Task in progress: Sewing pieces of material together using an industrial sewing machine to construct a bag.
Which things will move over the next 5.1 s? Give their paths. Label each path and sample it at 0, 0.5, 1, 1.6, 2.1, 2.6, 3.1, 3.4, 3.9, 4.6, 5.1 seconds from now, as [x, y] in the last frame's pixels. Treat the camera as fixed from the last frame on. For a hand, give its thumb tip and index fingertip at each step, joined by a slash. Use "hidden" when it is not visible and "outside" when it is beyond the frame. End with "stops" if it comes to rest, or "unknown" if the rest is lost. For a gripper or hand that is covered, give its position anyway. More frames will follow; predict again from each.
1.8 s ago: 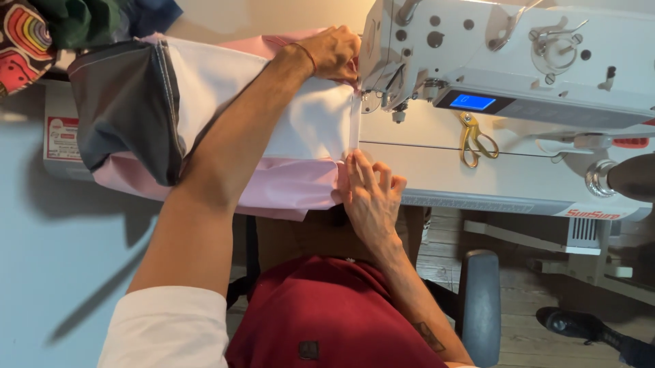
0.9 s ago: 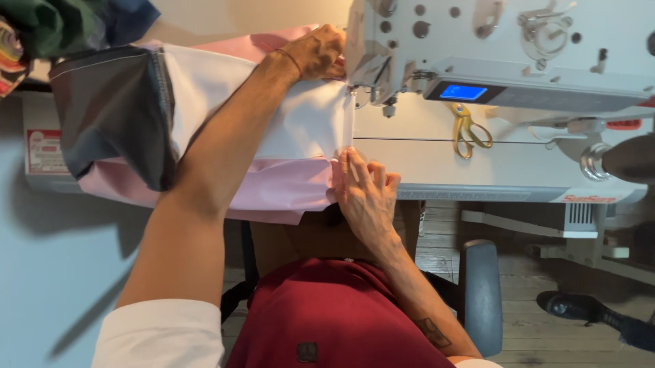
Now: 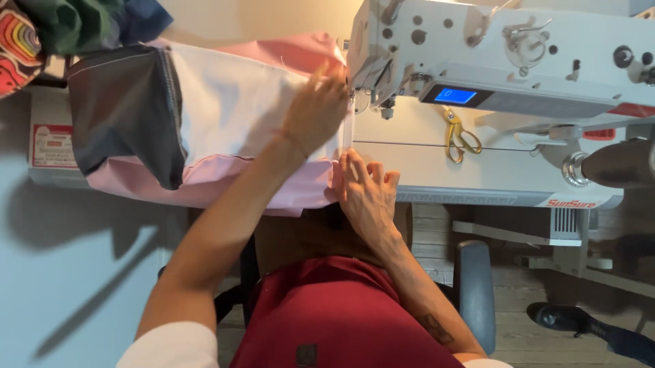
pink, white and black fabric bag: [215, 125] [223, 120] [219, 117] [222, 118] [222, 113] [220, 116] [218, 116] [216, 110] [215, 115] [215, 111] [218, 111]
left hand: [347, 99]/[348, 81] [351, 142]/[347, 100] [354, 140]/[348, 98] [354, 141]/[351, 98] [355, 140]/[349, 96] [354, 137]/[350, 94] [352, 135]/[349, 92] [353, 134]/[349, 92] [353, 132]/[348, 89] [351, 121]/[345, 85] [347, 121]/[344, 72]
right hand: [339, 183]/[347, 152] [345, 176]/[352, 148] [346, 174]/[352, 146] [486, 157]/[523, 136] [475, 149]/[510, 135] [363, 174]/[375, 146] [343, 177]/[346, 149] [345, 178]/[344, 149] [346, 172]/[346, 143] [345, 165]/[345, 133] [344, 158]/[345, 128]

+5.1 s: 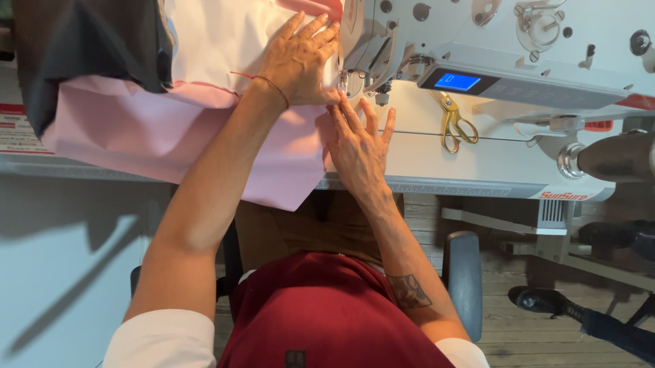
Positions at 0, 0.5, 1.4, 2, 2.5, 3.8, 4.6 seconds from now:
pink, white and black fabric bag: [192, 82] [188, 81] [201, 105] [193, 113] [192, 102] [185, 98] [183, 92]
left hand: [336, 96]/[333, 42] [335, 92]/[332, 35] [112, 139]/[59, 80] [331, 125]/[334, 98] [323, 125]/[334, 78] [322, 112]/[332, 63] [326, 96]/[331, 43]
right hand: [332, 136]/[334, 104] [331, 134]/[340, 99] [339, 158]/[346, 127] [340, 161]/[342, 143] [341, 160]/[341, 124] [338, 150]/[341, 111] [334, 136]/[342, 96]

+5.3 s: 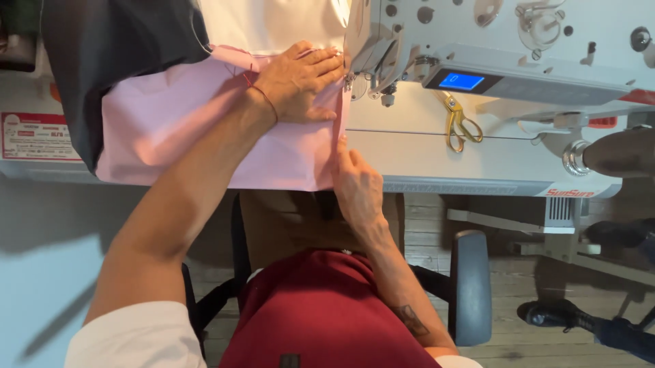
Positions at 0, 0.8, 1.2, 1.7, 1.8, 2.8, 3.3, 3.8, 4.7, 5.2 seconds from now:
pink, white and black fabric bag: [203, 80] [200, 78] [198, 78] [202, 79] [199, 75] [198, 78] [203, 64] [201, 53] [198, 49] [195, 43]
left hand: [330, 113]/[342, 61] [332, 115]/[343, 60] [352, 106]/[349, 59] [347, 132]/[344, 63] [348, 128]/[345, 63] [343, 131]/[339, 57] [345, 116]/[339, 40] [345, 95]/[339, 11] [311, 107]/[312, 42] [337, 85]/[346, 19]
right hand: [338, 162]/[343, 134] [341, 171]/[343, 138] [341, 171]/[344, 139] [338, 172]/[343, 148] [337, 171]/[340, 148] [338, 170]/[341, 142] [340, 153]/[344, 124] [341, 133]/[344, 103] [343, 118]/[348, 82] [342, 112]/[348, 77]

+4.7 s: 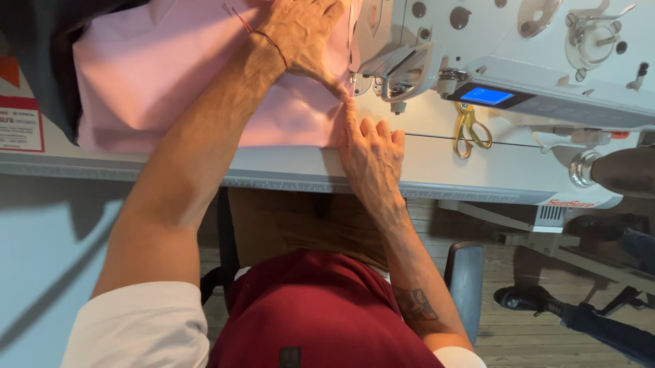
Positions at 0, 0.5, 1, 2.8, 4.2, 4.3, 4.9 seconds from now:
pink, white and black fabric bag: [189, 56] [186, 51] [225, 56] [267, 70] [232, 101] [234, 102] [197, 106]
left hand: [311, 117]/[314, 50] [339, 97]/[352, 28] [259, 132]/[239, 98] [87, 101]/[46, 43] [342, 204]/[335, 184] [338, 195]/[335, 192] [342, 198]/[337, 188]
right hand: [345, 134]/[352, 97] [344, 127]/[352, 92] [348, 170]/[361, 152] [335, 198]/[329, 188] [385, 179]/[377, 173] [358, 191]/[349, 176] [290, 228]/[283, 211]

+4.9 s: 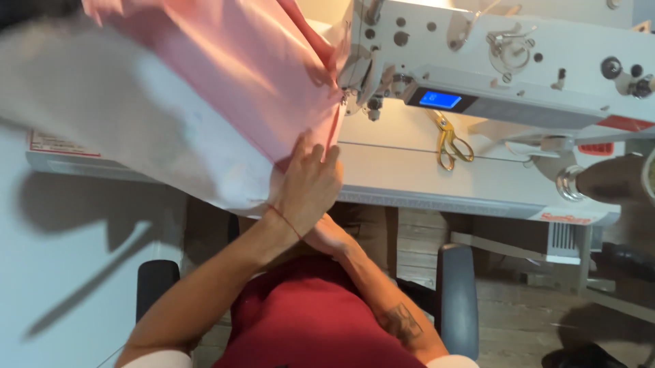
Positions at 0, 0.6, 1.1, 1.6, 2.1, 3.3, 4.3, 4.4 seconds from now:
pink, white and black fabric bag: [200, 92] [213, 123] [219, 113] [224, 116] [221, 116] [222, 112] [231, 109] [231, 108]
left hand: [332, 174]/[328, 166] [330, 203]/[332, 183] [344, 147]/[346, 114] [344, 147]/[346, 118] [339, 176]/[348, 111] [345, 153]/[349, 114] stops
right hand: [285, 208]/[279, 195] [336, 184]/[340, 173] [334, 193]/[346, 187] [344, 189]/[347, 190] [351, 187]/[346, 188] [336, 185]/[332, 185] [337, 185]/[344, 183] [337, 184]/[343, 182]

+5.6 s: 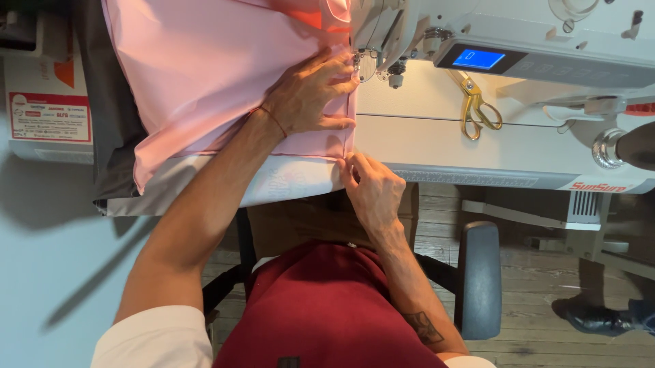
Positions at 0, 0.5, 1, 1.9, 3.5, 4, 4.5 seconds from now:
pink, white and black fabric bag: [220, 94] [216, 88] [215, 91] [203, 88] [202, 80] [197, 72] [209, 67]
left hand: [349, 126]/[355, 80] [349, 127]/[350, 45] [349, 124]/[341, 45] [351, 106]/[349, 20] [350, 92]/[359, 13] unknown
right hand: [342, 161]/[351, 166] [350, 170]/[353, 168] [349, 166]/[354, 165] [347, 150]/[351, 140] [345, 133]/[354, 118] [346, 125]/[354, 100] [349, 127]/[359, 100]

